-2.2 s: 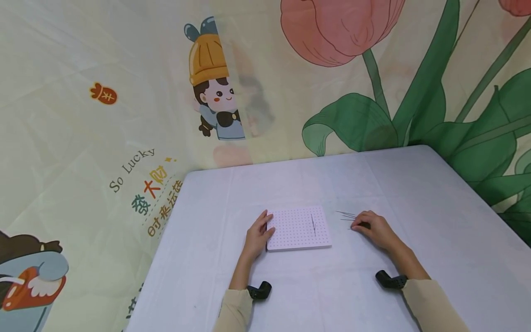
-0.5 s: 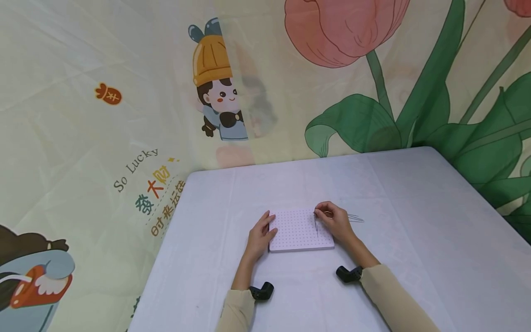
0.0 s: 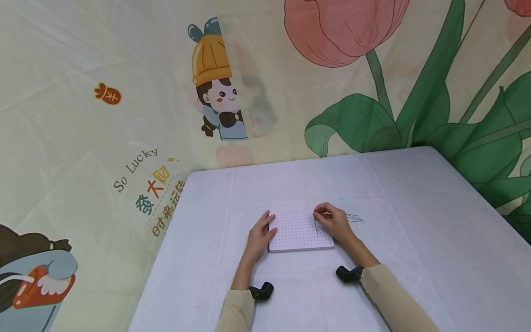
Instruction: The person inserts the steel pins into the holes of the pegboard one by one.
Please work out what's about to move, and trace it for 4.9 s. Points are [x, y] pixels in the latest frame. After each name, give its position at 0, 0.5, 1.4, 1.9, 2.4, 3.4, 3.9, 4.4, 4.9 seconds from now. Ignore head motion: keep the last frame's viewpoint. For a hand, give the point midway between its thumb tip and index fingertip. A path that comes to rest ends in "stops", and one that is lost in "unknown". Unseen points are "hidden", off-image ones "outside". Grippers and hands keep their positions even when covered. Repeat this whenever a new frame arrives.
thin steel pin: [356, 221] [356, 221] [356, 221] [356, 221] [353, 221] [349, 219] [347, 219] [340, 215] [319, 211]
right hand: [314, 214] [312, 215] [317, 213] [347, 209] [346, 220] [348, 223] [347, 223] [339, 211] [320, 204]

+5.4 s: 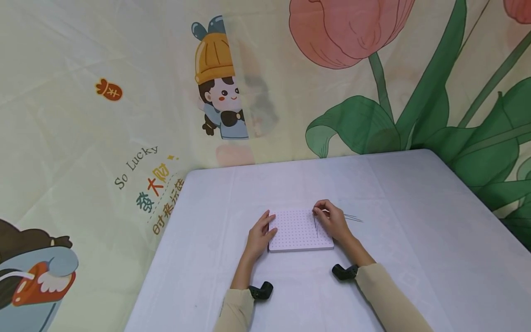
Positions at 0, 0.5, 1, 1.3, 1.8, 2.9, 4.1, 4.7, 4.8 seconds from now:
thin steel pin: [355, 219] [355, 219] [355, 219] [355, 219] [355, 219] hidden [349, 218] [346, 214] [343, 213]
right hand: [314, 209] [312, 212] [313, 212] [313, 213] [320, 208] [349, 218] [349, 222] [347, 215] [343, 213]

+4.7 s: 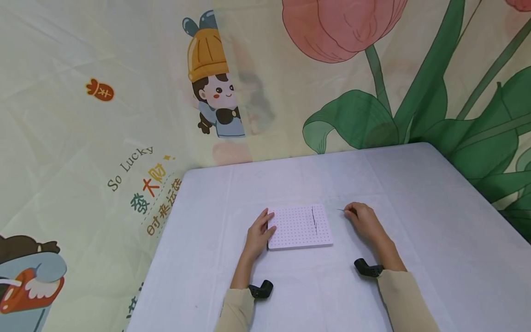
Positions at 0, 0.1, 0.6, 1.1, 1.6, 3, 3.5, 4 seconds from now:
thin steel pin: [344, 211] [341, 210] [323, 206] [312, 209] stops
right hand: [345, 212] [342, 210] [322, 200] [312, 203] [311, 206] [336, 201] [350, 213] [347, 215]

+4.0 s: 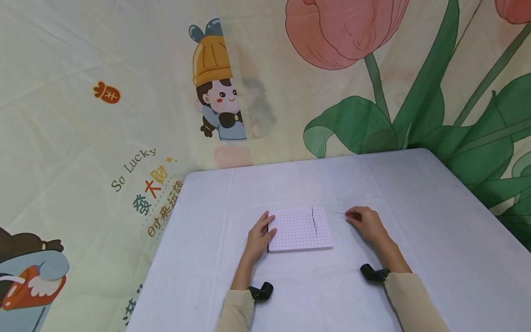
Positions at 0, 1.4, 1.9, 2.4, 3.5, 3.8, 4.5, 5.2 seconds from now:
thin steel pin: [346, 215] [343, 215] [332, 207] [312, 209] stops
right hand: [346, 218] [343, 217] [331, 202] [312, 202] [312, 205] [326, 198] [343, 210] [343, 214]

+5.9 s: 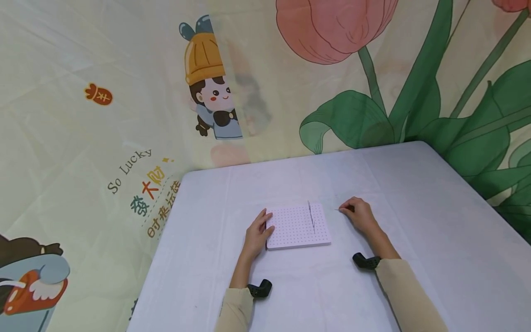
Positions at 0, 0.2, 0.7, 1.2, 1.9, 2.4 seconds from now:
thin steel pin: [339, 209] [339, 210] [335, 204] [314, 199] [307, 204] [307, 205]
right hand: [340, 210] [340, 209] [335, 204] [316, 193] [308, 197] [306, 200]

